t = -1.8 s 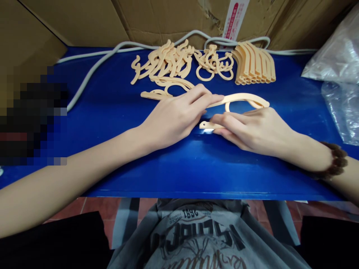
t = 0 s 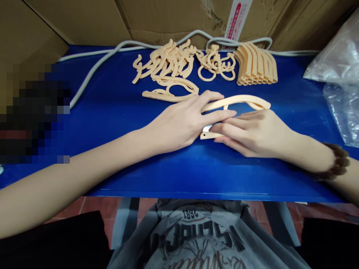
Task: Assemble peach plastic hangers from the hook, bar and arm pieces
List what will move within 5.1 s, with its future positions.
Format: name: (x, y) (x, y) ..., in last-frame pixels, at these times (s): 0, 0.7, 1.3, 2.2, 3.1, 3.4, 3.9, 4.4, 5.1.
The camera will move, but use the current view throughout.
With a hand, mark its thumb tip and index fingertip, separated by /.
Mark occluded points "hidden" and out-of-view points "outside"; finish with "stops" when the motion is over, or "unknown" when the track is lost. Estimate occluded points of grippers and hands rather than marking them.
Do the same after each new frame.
peach hanger hook with two hinged bars: (236, 111) (225, 112) (224, 110) (222, 111) (221, 112) (219, 112) (214, 114) stops
left hand: (209, 121)/(231, 113) (198, 116)/(218, 114) (220, 125)/(221, 111) (212, 119)/(218, 116) (210, 121)/(215, 118) (210, 124)/(214, 118) (210, 124)/(213, 115) (209, 123)/(214, 120) (209, 125)/(214, 119)
right hand: (219, 137)/(213, 131) (215, 132)/(217, 125) (215, 128)/(222, 119) (219, 118)/(220, 115) (219, 122)/(224, 119) (218, 122)/(223, 121) (219, 122)/(222, 123) (219, 121)/(219, 124) (220, 121)/(216, 128)

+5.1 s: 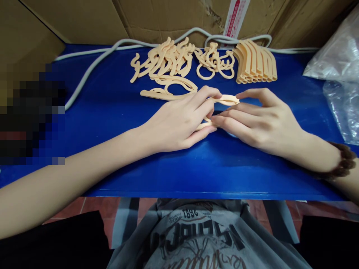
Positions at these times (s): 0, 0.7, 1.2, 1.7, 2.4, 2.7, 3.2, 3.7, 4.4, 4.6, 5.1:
peach hanger hook with two hinged bars: (212, 114) (224, 118) (221, 100) (225, 97) (221, 104) (216, 110) (217, 128) (213, 128) (209, 130) (211, 131) (214, 134)
left hand: (208, 124)/(214, 118) (215, 128)/(218, 120) (221, 102)/(207, 81) (215, 101)/(202, 97) (218, 107)/(208, 108) (214, 108)/(199, 108) (214, 121)/(196, 125) (204, 119)/(193, 120) (205, 117)/(209, 116) (207, 117)/(214, 113) (209, 119)/(214, 119)
right hand: (219, 119)/(215, 127) (223, 113)/(218, 107) (229, 103)/(232, 100) (224, 101)/(245, 99) (221, 109)/(226, 97) (221, 104)/(238, 55) (212, 129)/(208, 105) (218, 138)/(220, 131) (206, 50)/(202, 48) (187, 70)/(183, 61) (177, 64)/(177, 69)

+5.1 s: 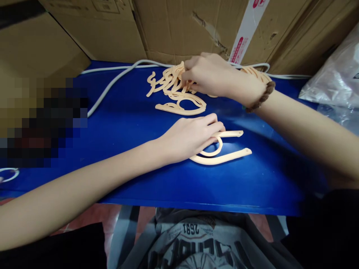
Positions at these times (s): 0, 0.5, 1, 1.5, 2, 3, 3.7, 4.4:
peach hanger hook with two hinged bars: (219, 147) (220, 147) (213, 144) (214, 145) (214, 144) (214, 137) (213, 131) (213, 131)
peach wavy hanger arm piece: (188, 81) (190, 68) (249, 91) (250, 103) (261, 111) (247, 119) (245, 124) (245, 126)
left hand: (215, 134)/(219, 133) (214, 134)/(218, 133) (211, 141)/(220, 131) (215, 135)/(219, 133) (214, 129)/(216, 127) (220, 139)/(219, 139) (220, 131)/(219, 133) (220, 133)/(222, 129)
right hand: (187, 84)/(186, 88) (187, 62)/(188, 62) (250, 69)/(269, 71) (247, 105)/(246, 104) (265, 116)/(265, 127) (232, 120)/(234, 123) (230, 130)/(233, 129) (228, 129)/(233, 132)

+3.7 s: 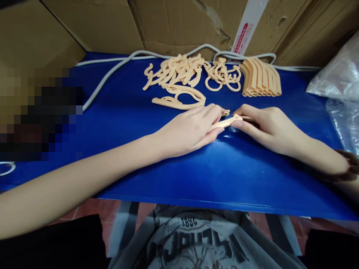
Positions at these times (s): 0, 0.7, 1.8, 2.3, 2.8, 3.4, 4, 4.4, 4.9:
peach wavy hanger arm piece: (247, 118) (246, 120) (246, 124) (243, 125) (245, 124) (244, 126) (244, 125) (243, 125) (240, 126)
right hand: (230, 125)/(233, 124) (228, 123)/(234, 127) (231, 126)/(238, 132) (233, 129)/(235, 131) (229, 122)/(236, 129) (226, 122)/(237, 131) (225, 124)/(237, 131) (226, 122)/(236, 132) (231, 123)/(231, 131)

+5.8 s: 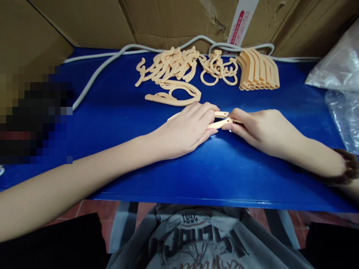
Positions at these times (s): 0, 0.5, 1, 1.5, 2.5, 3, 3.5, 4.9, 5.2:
peach hanger hook with two hinged bars: (208, 125) (208, 125) (207, 126) (207, 125) (211, 126) (216, 122) (209, 126) stops
peach wavy hanger arm piece: (237, 122) (237, 122) (236, 123) (236, 122) (244, 125) (254, 119) (243, 124) stops
left hand: (215, 128)/(214, 126) (215, 128)/(214, 126) (215, 130)/(215, 124) (214, 128)/(213, 126) (220, 130)/(224, 122) (223, 129)/(227, 122) (220, 130)/(222, 131) (221, 131)/(218, 131) (220, 131)/(217, 129)
right hand: (222, 121)/(229, 126) (221, 121)/(228, 127) (222, 124)/(228, 128) (223, 124)/(228, 128) (226, 128)/(231, 126) (229, 123)/(244, 125) (224, 125)/(238, 132) (224, 123)/(234, 129) (225, 124)/(232, 126)

